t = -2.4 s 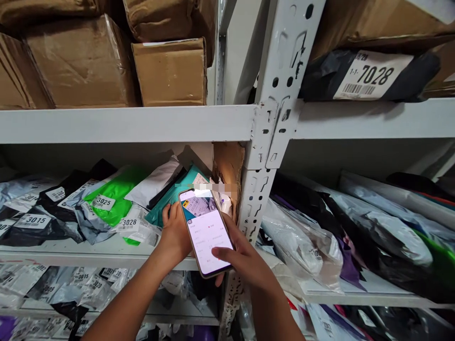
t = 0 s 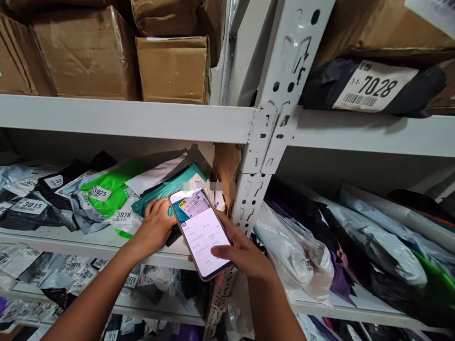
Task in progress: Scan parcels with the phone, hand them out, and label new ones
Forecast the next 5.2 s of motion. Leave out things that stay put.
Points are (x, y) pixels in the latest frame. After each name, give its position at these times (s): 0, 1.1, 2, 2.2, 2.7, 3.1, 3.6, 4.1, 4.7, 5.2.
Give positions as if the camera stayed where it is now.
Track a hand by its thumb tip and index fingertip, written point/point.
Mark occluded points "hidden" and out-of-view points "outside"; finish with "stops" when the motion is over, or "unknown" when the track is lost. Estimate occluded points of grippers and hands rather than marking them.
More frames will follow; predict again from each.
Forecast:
smartphone: (202, 233) (163, 273) (190, 261) (188, 267) (186, 262) (185, 238) (191, 231) (191, 231) (192, 231) (194, 228)
crinkled white plastic parcel: hidden (203, 217) (198, 210) (197, 209) (202, 210) (211, 214) (177, 214) stops
left hand: (167, 223)/(182, 218) (201, 219)/(190, 208) unknown
right hand: (209, 253)/(201, 211) (167, 326)/(168, 246) (178, 295)/(200, 246) (177, 301)/(198, 251) (179, 296)/(192, 247) (178, 256)/(191, 226) (185, 245)/(197, 219) (186, 243)/(197, 219) (186, 241)/(197, 216) (190, 237)/(201, 213)

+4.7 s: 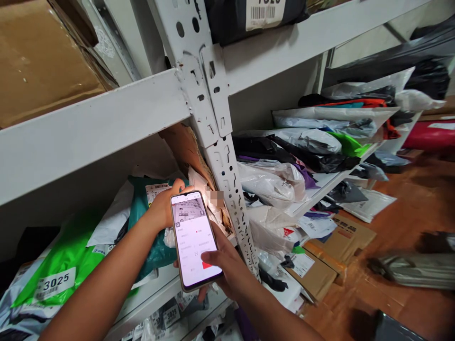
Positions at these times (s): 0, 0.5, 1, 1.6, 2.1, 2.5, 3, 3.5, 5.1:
smartphone: (196, 240) (197, 236) (196, 237) (194, 242) (196, 248) (197, 249) (197, 247) (195, 246) (201, 259)
crinkled white plastic parcel: (171, 235) (171, 235) (170, 236) (169, 242) (168, 244) hidden hidden hidden (209, 215)
left hand: (191, 205)/(185, 198) (192, 203)/(182, 197) (186, 212)/(189, 205) (187, 204)/(188, 184) (185, 203)/(189, 182) (183, 202)/(186, 193) (183, 204)/(182, 203) (183, 204)/(188, 191) (193, 213)/(195, 200)
right hand: (198, 256)/(192, 221) (199, 250)/(194, 214) (199, 250)/(192, 218) (197, 260)/(190, 222) (201, 271)/(193, 224) (202, 274)/(194, 225) (202, 270)/(193, 225) (200, 269)/(192, 225) (207, 290)/(200, 241)

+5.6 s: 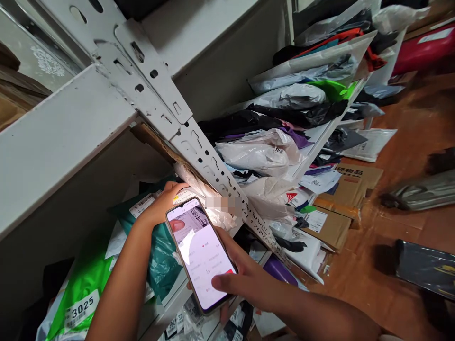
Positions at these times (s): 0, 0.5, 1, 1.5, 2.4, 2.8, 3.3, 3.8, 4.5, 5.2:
smartphone: (202, 254) (207, 265) (212, 257) (271, 244) (260, 227) (258, 228) (261, 237) (261, 247) (244, 247) (195, 241)
crinkled white plastic parcel: (203, 201) (200, 199) (183, 219) (195, 223) (196, 223) (196, 221) (193, 222) (191, 209) (191, 212) (166, 197)
left hand: (186, 208)/(190, 187) (189, 203)/(189, 186) (190, 205)/(191, 193) (175, 193)/(167, 183) (194, 201)/(196, 183) (190, 201)/(174, 180) (187, 194)/(179, 200) (175, 189)/(173, 179) (175, 225)/(184, 219) (184, 235)/(193, 235)
right hand: (210, 283)/(198, 236) (218, 302)/(202, 239) (221, 312)/(209, 235) (271, 276)/(272, 218) (267, 258)/(259, 205) (276, 268)/(257, 207) (284, 279)/(265, 212) (282, 287)/(263, 220) (265, 286)/(244, 221) (206, 255)/(188, 216)

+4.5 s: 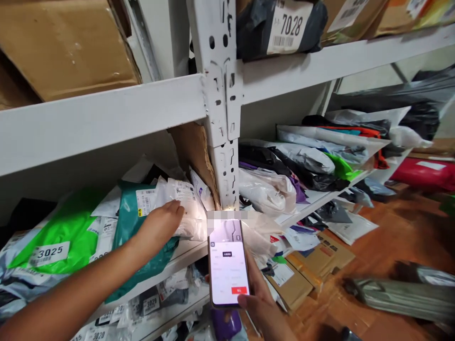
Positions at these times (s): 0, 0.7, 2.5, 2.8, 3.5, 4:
smartphone: (227, 260) (198, 234) (208, 250) (187, 223) (184, 208) (257, 294)
crinkled white plastic parcel: (185, 210) (173, 186) (180, 196) (170, 202) stops
small flat white mailer: (203, 191) (203, 191) (203, 191) (203, 191) (203, 191) (195, 181)
left hand: (171, 215)/(179, 213) (178, 226)/(185, 230) (164, 232)/(182, 207) (123, 198)/(118, 195) (119, 202)/(119, 218) (210, 203)/(208, 193)
right hand: (238, 298)/(233, 238) (207, 249)/(195, 212) (222, 282)/(209, 229) (189, 241)/(193, 208) (189, 211)/(185, 198) outside/(245, 260)

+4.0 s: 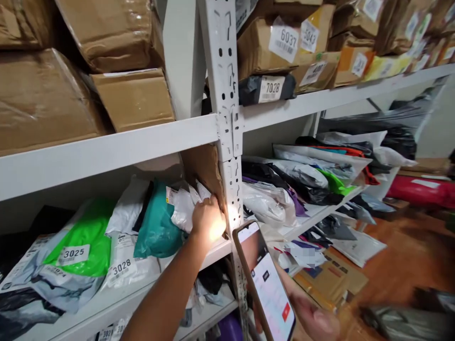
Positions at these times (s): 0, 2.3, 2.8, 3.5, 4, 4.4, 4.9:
smartphone: (265, 284) (226, 238) (228, 254) (238, 285) outside outside hidden
small flat white mailer: (204, 192) hidden hidden (204, 200) (208, 204) stops
right hand: (316, 316)/(253, 258) (242, 269)/(221, 220) (252, 298)/(223, 231) (278, 332)/(231, 261) outside outside unknown

